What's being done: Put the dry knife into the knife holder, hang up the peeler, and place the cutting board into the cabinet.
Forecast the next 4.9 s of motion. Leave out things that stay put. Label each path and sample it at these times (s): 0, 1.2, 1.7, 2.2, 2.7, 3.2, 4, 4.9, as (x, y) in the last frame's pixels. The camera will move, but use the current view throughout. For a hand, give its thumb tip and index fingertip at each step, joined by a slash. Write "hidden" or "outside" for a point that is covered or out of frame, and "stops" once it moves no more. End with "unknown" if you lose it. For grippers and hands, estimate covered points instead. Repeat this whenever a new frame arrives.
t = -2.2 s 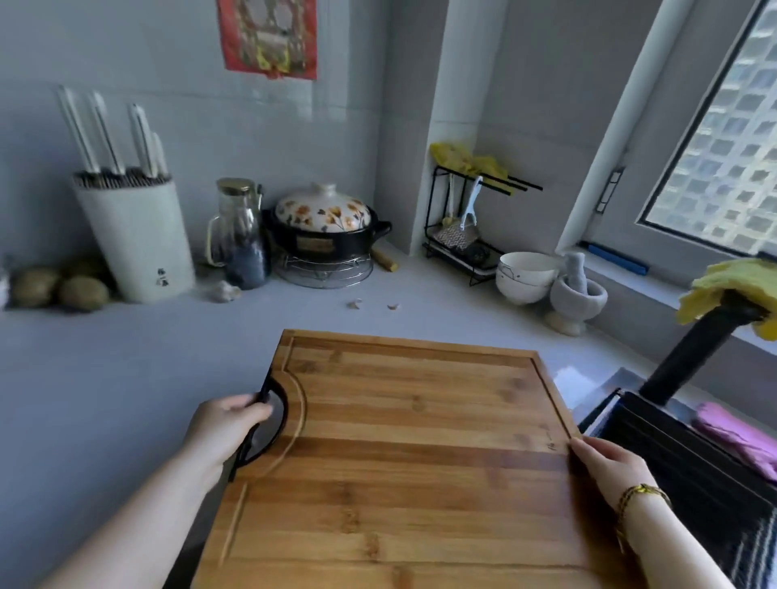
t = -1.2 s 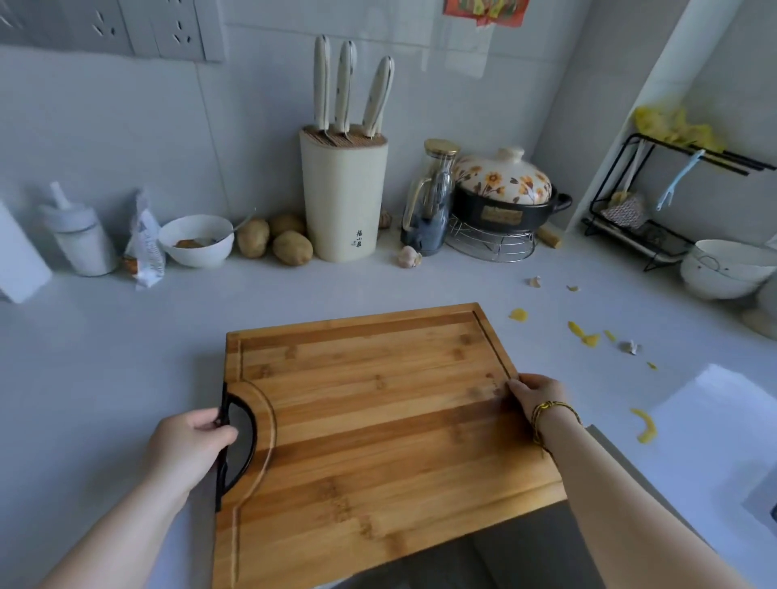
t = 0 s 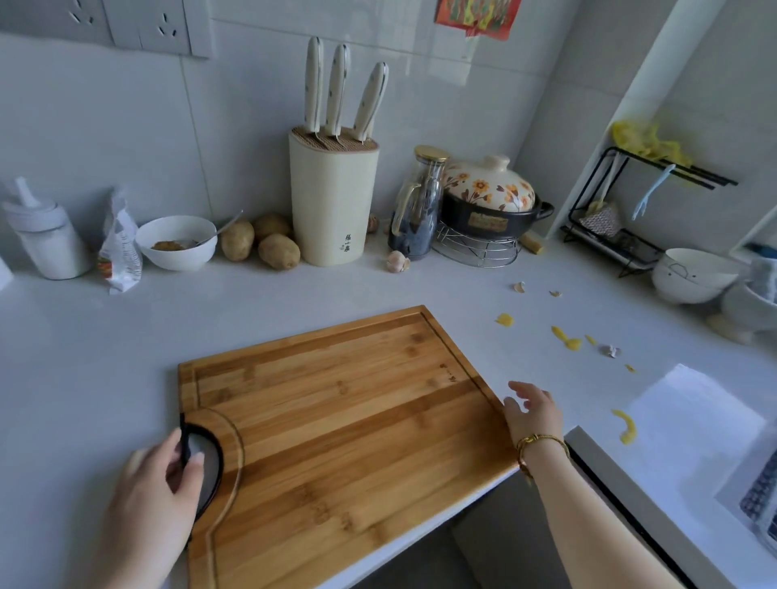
bamboo cutting board: (340, 431) (345, 444) (345, 444) (345, 444) (345, 444) (339, 442) (342, 444) outside
cabinet door with dark top edge: (419, 561) outside outside outside outside outside stops
left hand: (200, 456)/(178, 433) (242, 553)/(236, 510) (236, 565)/(235, 513) (244, 545)/(231, 504) (251, 575)/(239, 514) (243, 570)/(243, 515) (248, 403)/(237, 356) outside
right hand: (507, 393)/(507, 380) (439, 520)/(386, 516) outside outside outside (347, 527)/(418, 544) (344, 546)/(398, 540) outside

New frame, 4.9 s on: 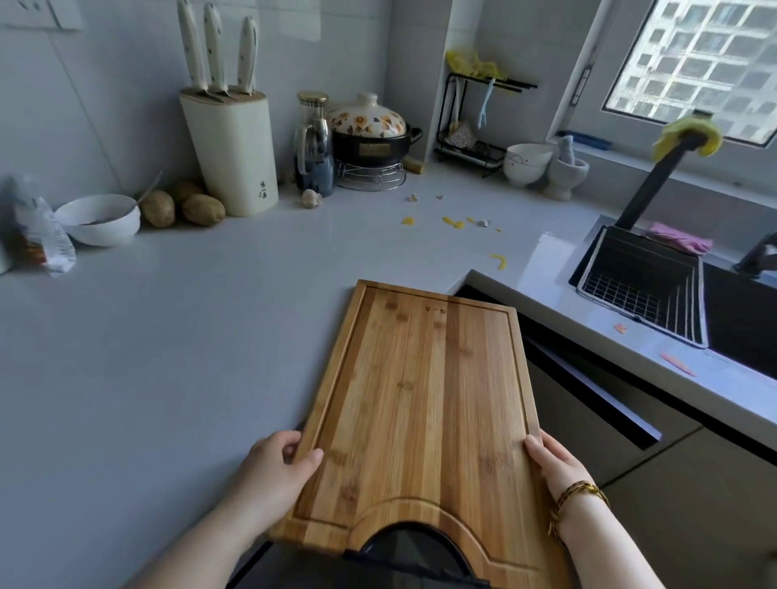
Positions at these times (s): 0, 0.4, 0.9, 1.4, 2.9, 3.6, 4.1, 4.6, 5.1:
bamboo cutting board: (425, 425) (517, 459) (544, 486) (464, 465) (399, 417) (395, 403) (384, 390) (382, 375) (382, 375)
left hand: (316, 440)/(300, 424) (418, 411)/(427, 433) (444, 467)/(432, 482) (388, 500)/(391, 502) (348, 445)/(345, 451) (364, 467)/(355, 471) unknown
right hand: (522, 434)/(521, 425) (621, 466)/(612, 451) (632, 481)/(623, 460) (516, 442)/(510, 431) (476, 429)/(474, 432) (448, 426)/(432, 431) (406, 383)/(402, 389) (412, 385)/(410, 384) (545, 402)/(537, 394)

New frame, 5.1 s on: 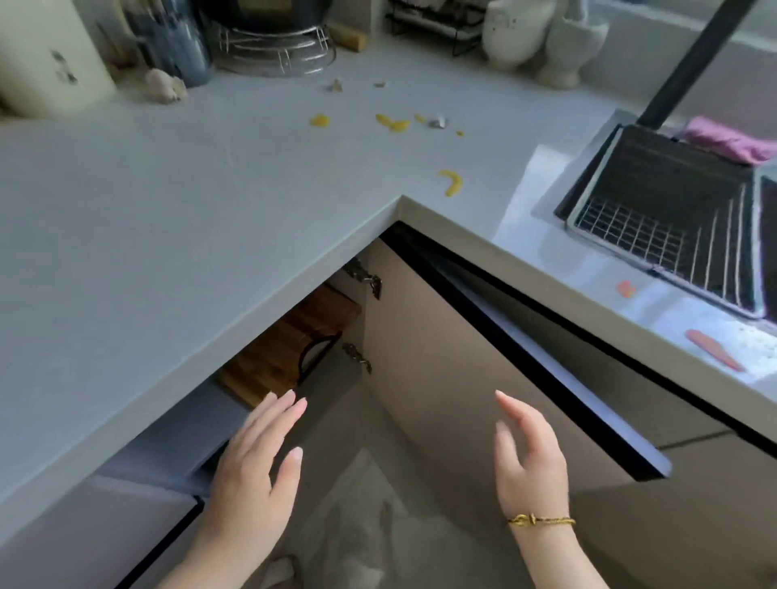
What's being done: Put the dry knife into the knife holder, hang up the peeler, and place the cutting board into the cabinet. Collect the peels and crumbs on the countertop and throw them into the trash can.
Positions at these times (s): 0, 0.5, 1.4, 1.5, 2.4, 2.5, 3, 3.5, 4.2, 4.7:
cabinet door with dark top edge: (474, 383) (480, 399) (278, 442) (263, 433) (287, 387) (287, 387) hidden hidden hidden hidden
white garlic skin clump: (438, 123) (438, 123) (438, 123) (438, 123) (438, 123) (438, 123) (438, 123) (446, 117) (364, 113) hidden
left hand: (301, 444)/(320, 399) (133, 438)/(124, 382) (76, 412)/(127, 395) (71, 418)/(125, 396) (132, 331)/(150, 339) (173, 297)/(173, 290) (284, 68)/(321, 88) (301, 64)/(341, 67) (345, 90)/(378, 85) (324, 73)/(332, 70)
right hand: (497, 414)/(488, 394) (602, 439)/(627, 394) (249, 555)/(270, 484) (223, 535)/(253, 467) (354, 347)/(343, 322) (383, 303)/(370, 281) (466, 151)/(460, 146) (439, 98)/(442, 100) (366, 75)/(364, 95) (453, 121)/(448, 125)

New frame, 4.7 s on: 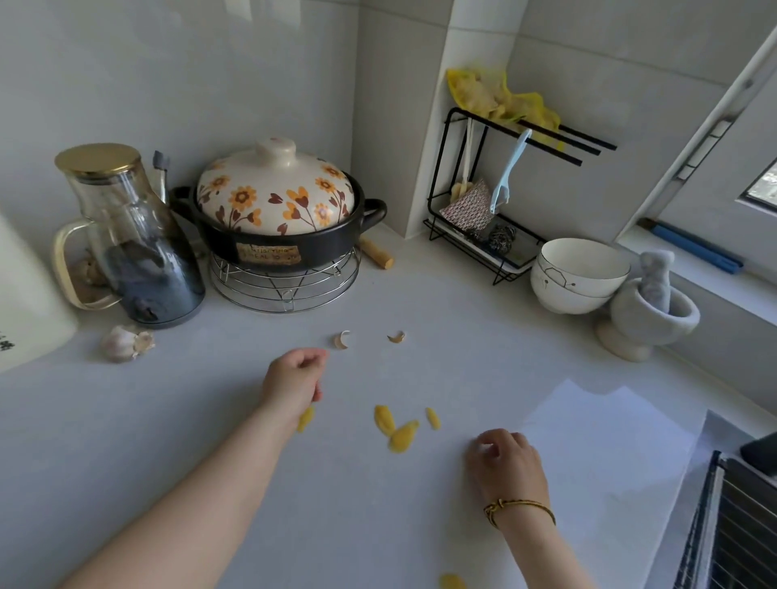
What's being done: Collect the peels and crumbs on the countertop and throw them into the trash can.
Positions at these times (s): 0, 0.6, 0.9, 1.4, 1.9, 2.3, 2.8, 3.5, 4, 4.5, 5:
small garlic skin piece: (342, 339) (338, 335) (309, 352) hidden hidden hidden hidden hidden hidden hidden hidden
small curled garlic skin piece: (396, 336) (396, 336) (396, 336) (396, 336) (396, 336) (403, 345) (327, 412) hidden hidden hidden hidden
wide yellow potato peel: (305, 419) (305, 419) (305, 419) (301, 408) (291, 404) (273, 397) (329, 389) (315, 415) (315, 402) (293, 412) (290, 417)
small thin yellow peel strip: (432, 418) (432, 418) (432, 418) (433, 417) (423, 394) (423, 394) (423, 394) (423, 394) (424, 393) hidden hidden
left hand: (317, 356)/(328, 354) (338, 329)/(333, 334) (310, 350)/(323, 345) (306, 405)/(292, 386) (298, 399)/(285, 408) (275, 386)/(274, 386) (301, 378)/(329, 379) (307, 385)/(333, 389) (290, 371)/(321, 374) (276, 385)/(306, 382) (271, 385)/(303, 387)
right hand: (475, 440)/(469, 432) (490, 443)/(484, 429) (479, 459)/(478, 455) (445, 420)/(444, 423) (400, 337)/(397, 325) (406, 343)/(408, 353) (326, 401)/(322, 408) (343, 410)/(328, 405) (424, 388)/(425, 371) (402, 431)/(405, 435) (398, 433)/(402, 435)

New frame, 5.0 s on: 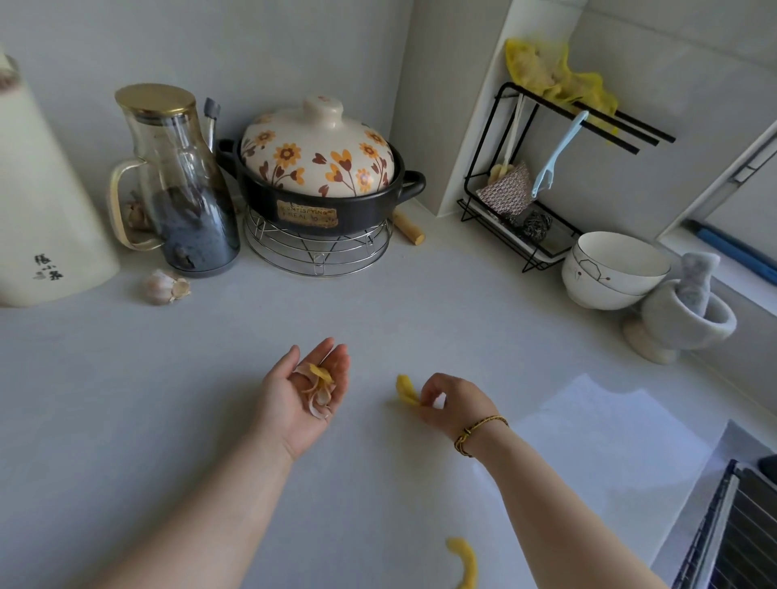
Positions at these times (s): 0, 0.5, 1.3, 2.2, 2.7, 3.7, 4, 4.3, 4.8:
oval yellow potato peel: hidden hidden (355, 407) (385, 452) (397, 487) hidden hidden hidden hidden
narrow yellow potato peel: (406, 389) (395, 383) (350, 383) (387, 420) (403, 452) hidden hidden hidden hidden
long curved yellow peel: (465, 561) (465, 561) (465, 561) (456, 584) outside (531, 547) outside hidden hidden
left hand: (302, 341)/(336, 345) (301, 335)/(338, 335) (333, 350)/(371, 345) (379, 384)/(407, 391) (408, 410)/(430, 423) (531, 504)/(571, 519) (580, 573)/outside outside outside
right hand: (418, 402)/(423, 404) (389, 378)/(396, 377) (356, 374)/(351, 359) (469, 545)/(456, 528) (469, 574)/(461, 555) (561, 543)/(544, 542) outside outside outside

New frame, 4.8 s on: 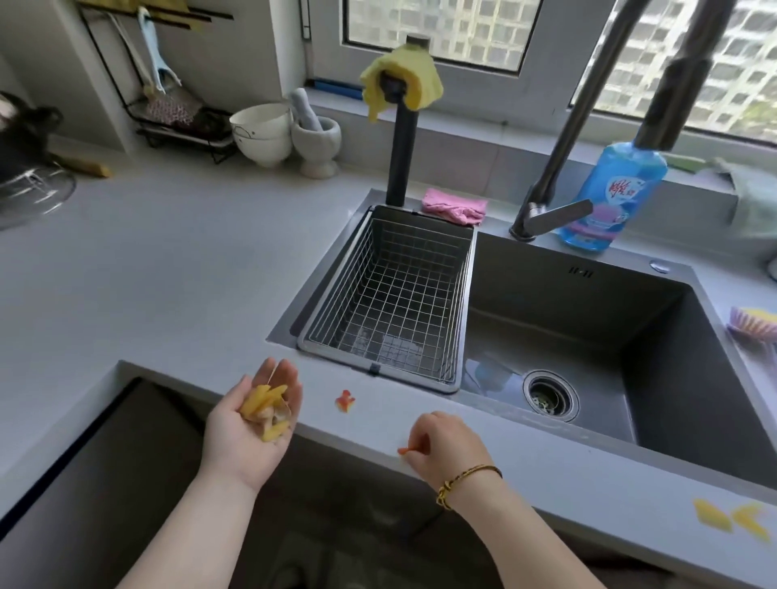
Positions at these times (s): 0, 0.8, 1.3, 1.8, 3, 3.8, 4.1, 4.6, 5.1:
long orange carrot peel: (404, 452) (358, 418) (326, 335) (348, 329) (624, 481) (693, 498) (684, 478) (670, 463) (654, 452)
small orange carrot scrap: (345, 400) (338, 397) (325, 331) hidden hidden hidden hidden hidden hidden
broad yellow potato peel: (713, 515) (713, 515) (713, 515) (713, 515) (704, 510) (678, 492) (662, 465) (650, 447) (636, 438)
bent yellow potato peel: (750, 521) (750, 521) (750, 521) (750, 521) (750, 521) (750, 521) (750, 521) (741, 512) (739, 489)
left hand: (257, 370)/(281, 358) (263, 327)/(286, 320) (321, 315)/(344, 316) (357, 316)/(381, 316) (617, 436)/(661, 448) (673, 444)/(726, 459) (662, 421)/(713, 437) (656, 413)/(699, 424) (643, 405)/(683, 415)
right hand: (392, 438)/(407, 445) (329, 385)/(340, 391) (316, 319)/(314, 315) (346, 311)/(345, 307) (717, 502)/(707, 488) (741, 487)/(726, 483) (753, 517)/(746, 501) (747, 499)/(743, 490) (736, 478)/(749, 501)

